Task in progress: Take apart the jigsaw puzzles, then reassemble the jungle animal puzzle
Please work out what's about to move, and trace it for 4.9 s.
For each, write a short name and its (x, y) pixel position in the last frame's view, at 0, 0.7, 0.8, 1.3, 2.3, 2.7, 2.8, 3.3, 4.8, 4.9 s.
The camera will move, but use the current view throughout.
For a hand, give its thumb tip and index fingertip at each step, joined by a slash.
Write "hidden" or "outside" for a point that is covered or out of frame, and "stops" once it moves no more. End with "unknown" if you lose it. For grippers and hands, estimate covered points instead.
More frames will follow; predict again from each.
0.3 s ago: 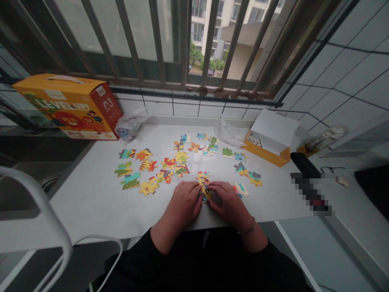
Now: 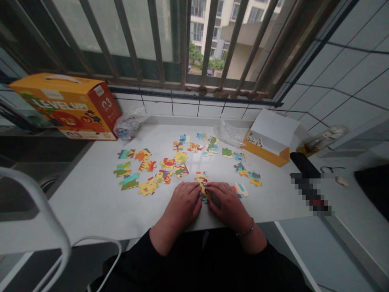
blue and yellow elephant body puzzle piece: (239, 157) (239, 157) (239, 157) (240, 157) (212, 180) (211, 181) (211, 180) (221, 174) hidden hidden
left hand: (200, 198)/(203, 190) (202, 201)/(206, 191) (203, 202)/(207, 192) (203, 202)/(206, 195) (203, 202)/(206, 191) (203, 201)/(206, 192) (203, 202)/(207, 192) (206, 205)/(206, 193) stops
right hand: (210, 199)/(204, 191) (237, 175)/(235, 170) (240, 166)/(240, 161) (240, 161)/(241, 158) (212, 179)/(209, 175) (213, 181)/(209, 176) (213, 180)/(209, 176) (222, 172)/(221, 170) (184, 139)/(186, 139) (187, 139)/(188, 139)

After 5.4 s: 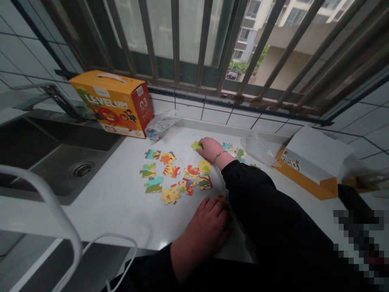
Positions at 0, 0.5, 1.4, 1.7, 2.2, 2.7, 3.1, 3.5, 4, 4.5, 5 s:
blue puzzle piece with cream border: (198, 146) (224, 151) (226, 180) (216, 182) (210, 187) (209, 186) (207, 177) (209, 180) (213, 184) (233, 177) (225, 190)
blue elephant head puzzle piece: (228, 146) (228, 146) (228, 146) (228, 146) (227, 145) (229, 145) (224, 193) (222, 196) (224, 201) (241, 194) (235, 209)
left hand: (231, 230)/(230, 216) (230, 231)/(226, 216) (224, 215)/(226, 208) (223, 201)/(216, 183) (216, 190)/(211, 188) (212, 188)/(210, 184) (211, 184)/(206, 179) (216, 186)/(211, 184) (224, 196)/(215, 191) (225, 209)/(224, 198) (224, 227)/(227, 214)
right hand: (197, 151)/(199, 147) (223, 156)/(228, 154) (236, 177)/(234, 175) (228, 179)/(227, 177) (231, 148)/(229, 142) (230, 142)/(233, 145) (229, 193)/(229, 188) (225, 198)/(226, 193) (223, 200)/(227, 201) (242, 187)/(247, 195) (235, 200)/(242, 207)

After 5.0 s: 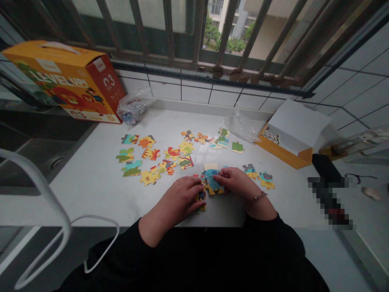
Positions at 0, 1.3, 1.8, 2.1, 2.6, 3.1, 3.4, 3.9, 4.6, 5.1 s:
blue puzzle piece with cream border: (211, 171) (217, 174) (213, 178) (213, 178) (213, 179) (213, 177) (214, 172) stops
blue elephant head puzzle piece: (213, 185) (215, 196) (215, 196) (215, 196) (212, 195) (212, 192) (213, 188) (212, 186) stops
left hand: (203, 202)/(206, 190) (209, 226)/(217, 210) (206, 217)/(210, 208) (207, 216)/(210, 208) (201, 200)/(203, 197) (198, 200)/(198, 196) (198, 200)/(199, 196) (199, 196)/(201, 192) (201, 199)/(203, 190) (203, 203)/(205, 189)
right hand: (213, 177)/(221, 183) (221, 182)/(219, 171) (218, 187)/(213, 185) (219, 187)/(212, 185) (213, 199)/(211, 185) (212, 201)/(211, 185) (214, 196)/(211, 187) (213, 194)/(210, 188) (218, 195)/(209, 191) (217, 197)/(206, 191)

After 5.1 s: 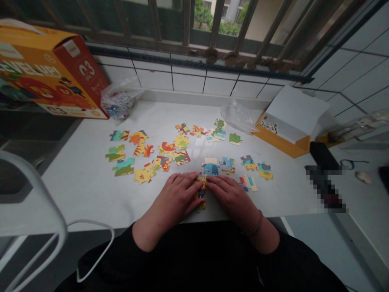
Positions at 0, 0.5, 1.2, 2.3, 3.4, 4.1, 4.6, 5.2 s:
blue and yellow elephant body puzzle piece: (227, 165) (227, 165) (229, 169) (227, 181) (230, 184) stops
right hand: (215, 192)/(204, 186) (225, 179)/(219, 171) (234, 178)/(230, 166) (229, 197)/(217, 186) (218, 197)/(216, 185) (222, 195)/(216, 186) (253, 191)/(249, 179) (246, 193)/(245, 178)

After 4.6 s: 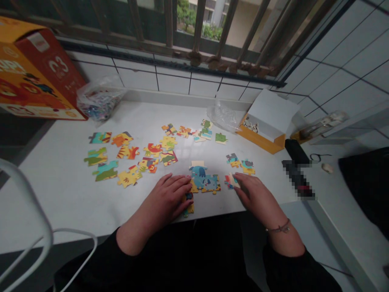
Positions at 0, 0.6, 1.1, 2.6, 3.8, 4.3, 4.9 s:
red, teal and cream puzzle piece: (232, 181) (233, 183) (234, 182) (180, 166) stops
left hand: (189, 199)/(193, 189) (188, 195)/(191, 187) (189, 195)/(192, 188) (191, 200)/(195, 181) (194, 201)/(200, 188) unknown
right hand: (238, 188)/(234, 177) (232, 190)/(231, 175) (235, 179)/(233, 172) (210, 191)/(206, 180) (233, 164)/(230, 155) (236, 167)/(235, 160) (220, 144)/(229, 143)

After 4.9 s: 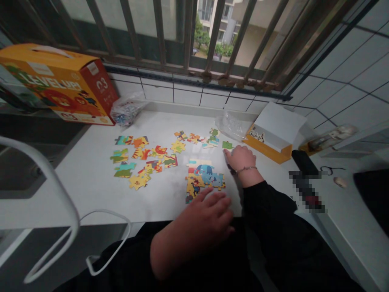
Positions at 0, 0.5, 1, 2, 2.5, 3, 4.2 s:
green foliage edge puzzle piece: (227, 146) (223, 156) (220, 161) (237, 157) hidden hidden hidden
green, teal and cream puzzle piece: (214, 141) (214, 141) (214, 141) (214, 141) (213, 141) (212, 142) (215, 159)
left hand: (231, 231)/(231, 218) (203, 203)/(205, 188) (201, 201)/(202, 188) stops
right hand: (226, 151)/(235, 150) (232, 156)/(222, 149) (222, 166)/(218, 155) (240, 161)/(233, 154) (212, 134)/(219, 134) (213, 138)/(216, 133) (217, 164)/(217, 154)

